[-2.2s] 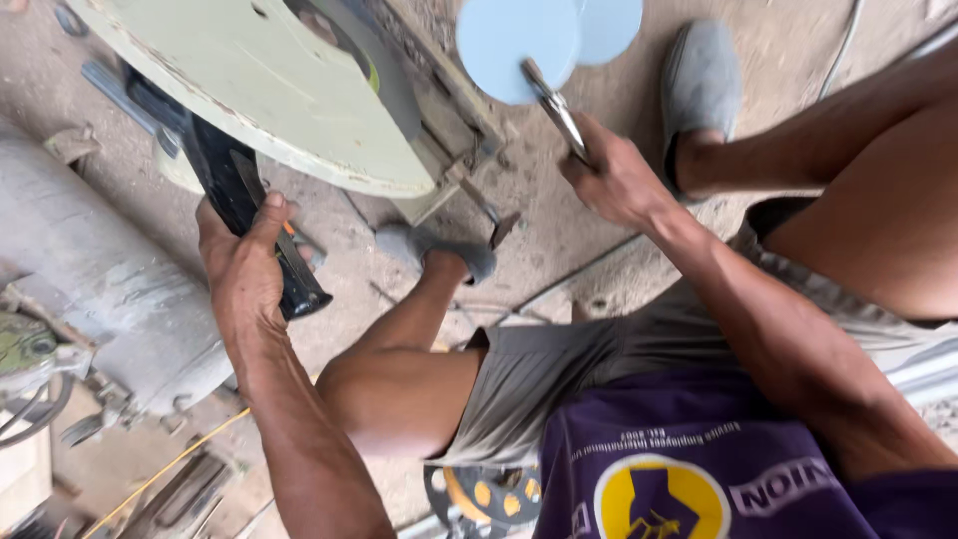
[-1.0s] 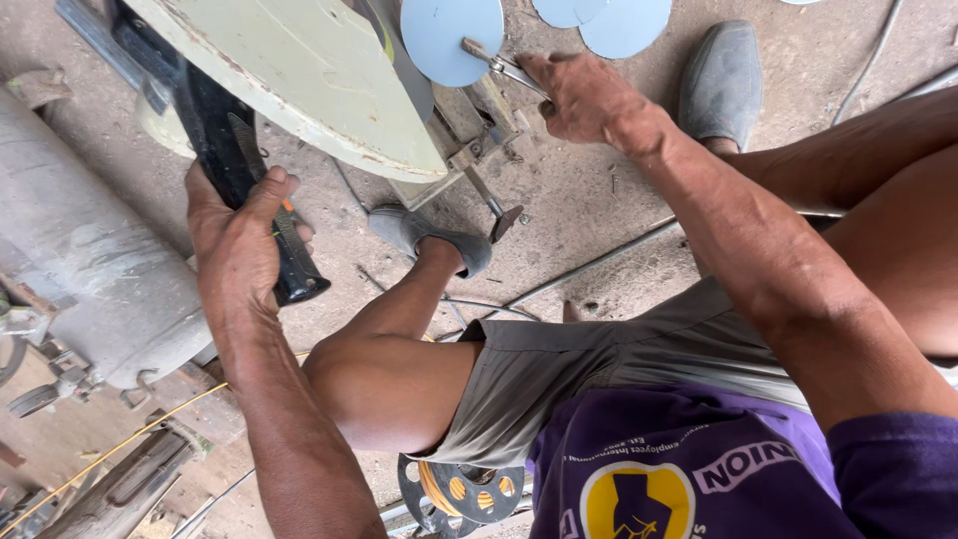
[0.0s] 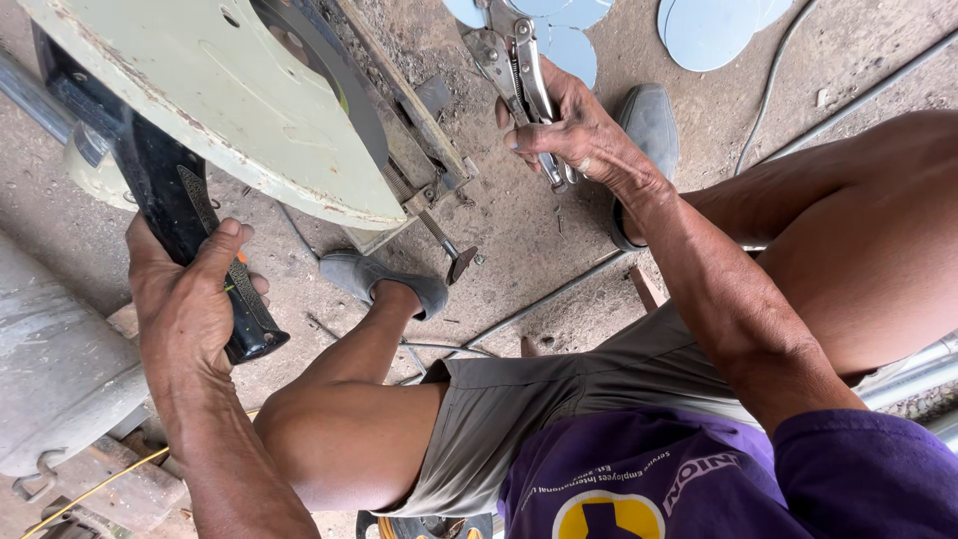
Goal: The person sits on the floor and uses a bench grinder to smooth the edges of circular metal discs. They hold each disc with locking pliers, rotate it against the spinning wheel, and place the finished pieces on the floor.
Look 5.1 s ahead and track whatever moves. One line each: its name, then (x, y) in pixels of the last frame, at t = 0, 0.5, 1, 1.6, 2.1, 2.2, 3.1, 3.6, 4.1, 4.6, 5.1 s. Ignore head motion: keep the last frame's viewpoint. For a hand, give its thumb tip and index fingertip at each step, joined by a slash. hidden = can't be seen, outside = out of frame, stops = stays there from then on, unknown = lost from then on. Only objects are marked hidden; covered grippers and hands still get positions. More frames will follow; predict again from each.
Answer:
light blue metal disc: (467, 9) (471, 3) (394, 53) (388, 73) (391, 76) (391, 77) (393, 62) (402, 105) (427, 74) (397, 51) (381, 58)
steel locking pliers: (522, 87) (524, 82) (453, 102) (447, 109) (457, 99) (458, 97) (475, 68) (484, 106) (498, 98) (451, 97) (428, 103)
pale green chop saw with black handle: (217, 117) (219, 120) (220, 116) (217, 128) (216, 134) (215, 134) (216, 134) (218, 136) (220, 140) (215, 130) (219, 130)
right hand: (505, 145)/(492, 84) (517, 146)/(494, 75) (475, 139)/(458, 102) (478, 140)/(453, 98) (489, 130)/(458, 88) (494, 126)/(464, 88) (509, 78)/(509, 67) (513, 127)/(510, 90) (506, 141)/(517, 97) (463, 88)/(450, 98) (457, 156)/(435, 92)

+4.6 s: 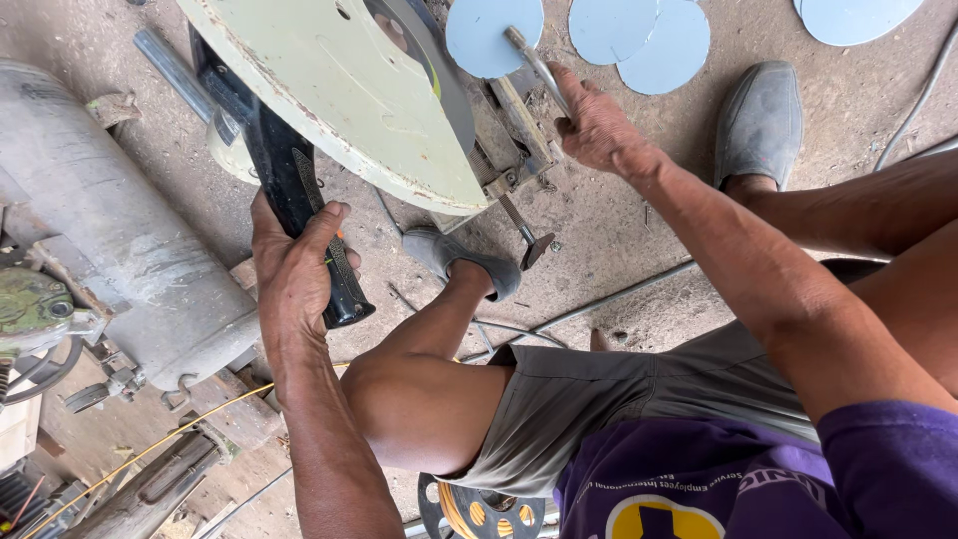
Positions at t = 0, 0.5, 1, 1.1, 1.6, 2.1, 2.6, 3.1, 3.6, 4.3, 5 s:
light blue metal disc: (494, 30) (478, 37) (482, 40) (482, 40) (504, 56) (477, 31) (493, 45) (475, 64) (485, 48) (496, 54) outside
steel locking pliers: (545, 76) (520, 83) (532, 74) (532, 73) (575, 72) (518, 76) (533, 105) (507, 101) (535, 89) (570, 66) (630, 37)
right hand: (559, 67)/(544, 77) (546, 139)/(529, 71) (566, 129)/(540, 65) (569, 127)/(544, 67) (605, 113)/(572, 73) (547, 129)/(528, 74) (536, 138)/(545, 111) (525, 178)/(524, 100) (551, 121)/(548, 116) (612, 99)/(574, 62) (604, 108)/(634, 37)

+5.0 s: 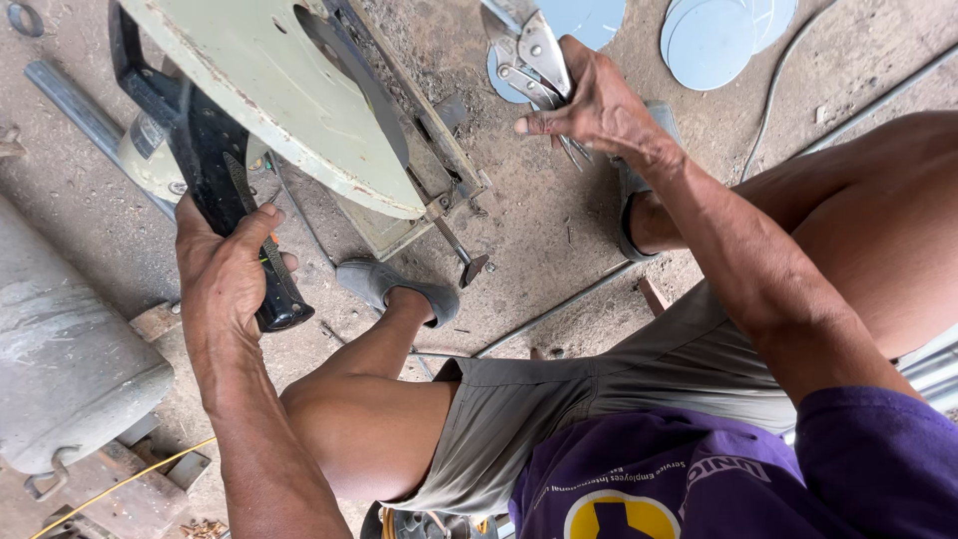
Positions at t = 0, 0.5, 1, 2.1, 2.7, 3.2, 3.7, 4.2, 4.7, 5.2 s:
light blue metal disc: (504, 12) (472, 4) outside hidden hidden (415, 87) stops
steel locking pliers: (539, 72) (533, 64) (530, 58) hidden hidden (476, 91) (458, 105) (460, 103) (462, 97) (467, 92)
pale green chop saw with black handle: (262, 111) (266, 112) (262, 107) (252, 130) (255, 137) (257, 137) (260, 138) stops
left hand: (274, 216)/(221, 178) (276, 211)/(221, 172) (275, 214)/(215, 174) (270, 204)/(223, 207) stops

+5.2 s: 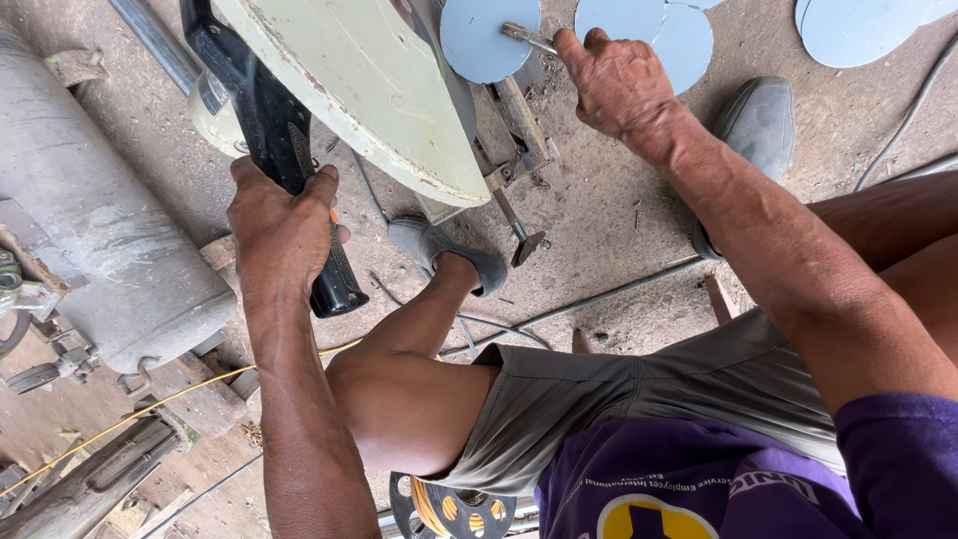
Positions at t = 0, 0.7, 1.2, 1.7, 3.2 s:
light blue metal disc: (489, 31) (507, 55) (492, 39) (477, 21) (489, 25)
steel locking pliers: (549, 46) (579, 56) (549, 27) outside (561, 15)
right hand: (592, 89)/(568, 44) (619, 84)/(590, 46) unknown

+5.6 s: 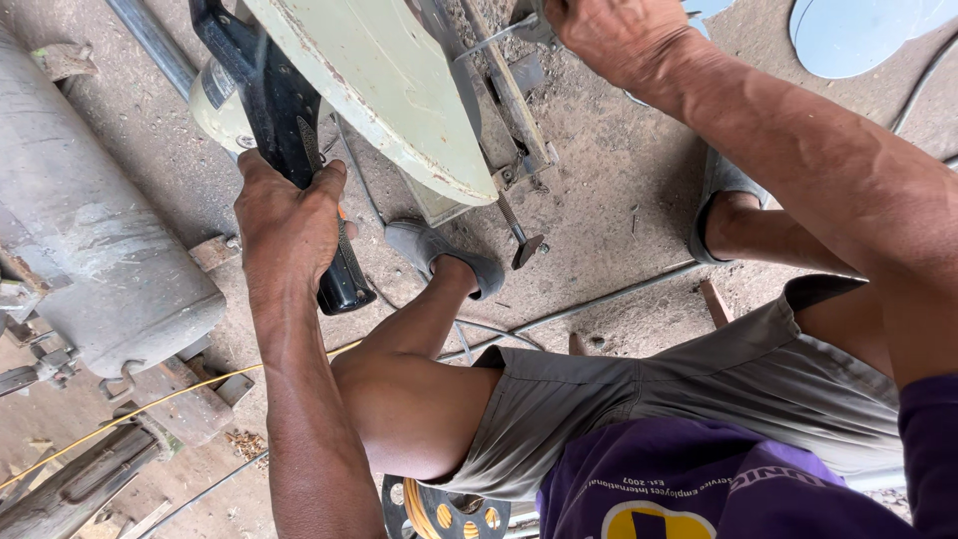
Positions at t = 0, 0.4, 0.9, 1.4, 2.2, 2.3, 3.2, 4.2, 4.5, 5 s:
light blue metal disc: (485, 45) outside outside (490, 25) (513, 73) (517, 82) (500, 39) (484, 15) (502, 25) (495, 46)
steel locking pliers: (536, 24) (623, 1) (599, 32) (553, 43) (577, 42) (583, 46) (584, 102) (538, 91) (552, 96) (526, 135)
pale green chop saw with black handle: (344, 94) (341, 73) (338, 78) (336, 89) (336, 94) (336, 93) (338, 92) (332, 82) stops
right hand: (595, 12)/outside (633, 22)/(639, 8) (589, 79)/(598, 52) (559, 59)/(554, 45) (588, 64)/(580, 48) (600, 74)/(595, 57) (563, 123)/(568, 109) (510, 98)/(514, 99) (541, 115)/(544, 110) (519, 148)/(524, 134)

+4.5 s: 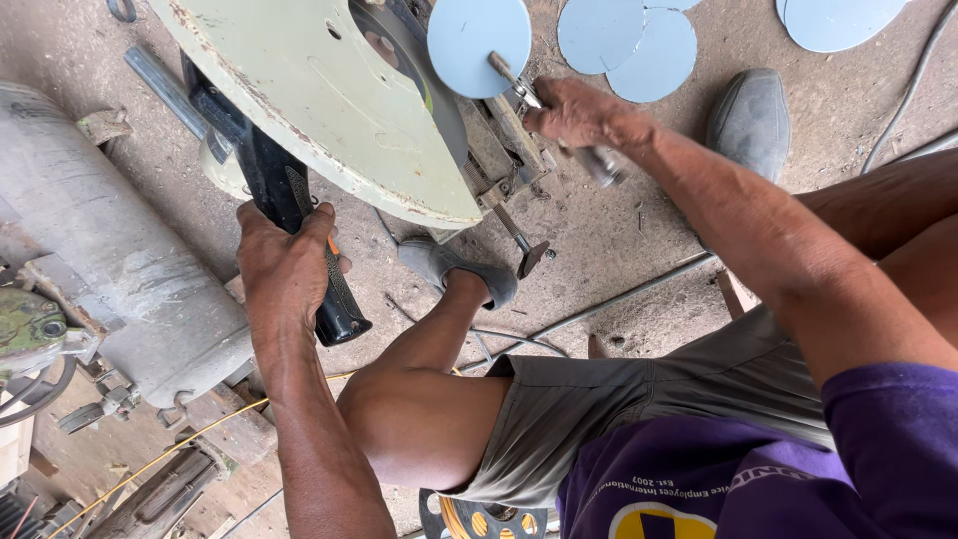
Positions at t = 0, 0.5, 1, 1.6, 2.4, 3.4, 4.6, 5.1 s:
light blue metal disc: (479, 43) (477, 63) (477, 60) (481, 69) (448, 88) (500, 99) (487, 74) (445, 79)
steel locking pliers: (536, 105) (517, 144) (544, 88) (542, 48) (518, 187) (533, 166) (540, 135) (528, 159)
pale green chop saw with black handle: (316, 124) (315, 128) (316, 125) (318, 132) (320, 128) (324, 131) (333, 133) (335, 136)
right hand: (528, 124)/(530, 118) (512, 158)/(516, 143) (562, 99)/(548, 88) (536, 51)/(547, 55) (508, 224)/(540, 188) (525, 168)/(530, 169) (568, 159)/(568, 123) (549, 194)/(562, 151)

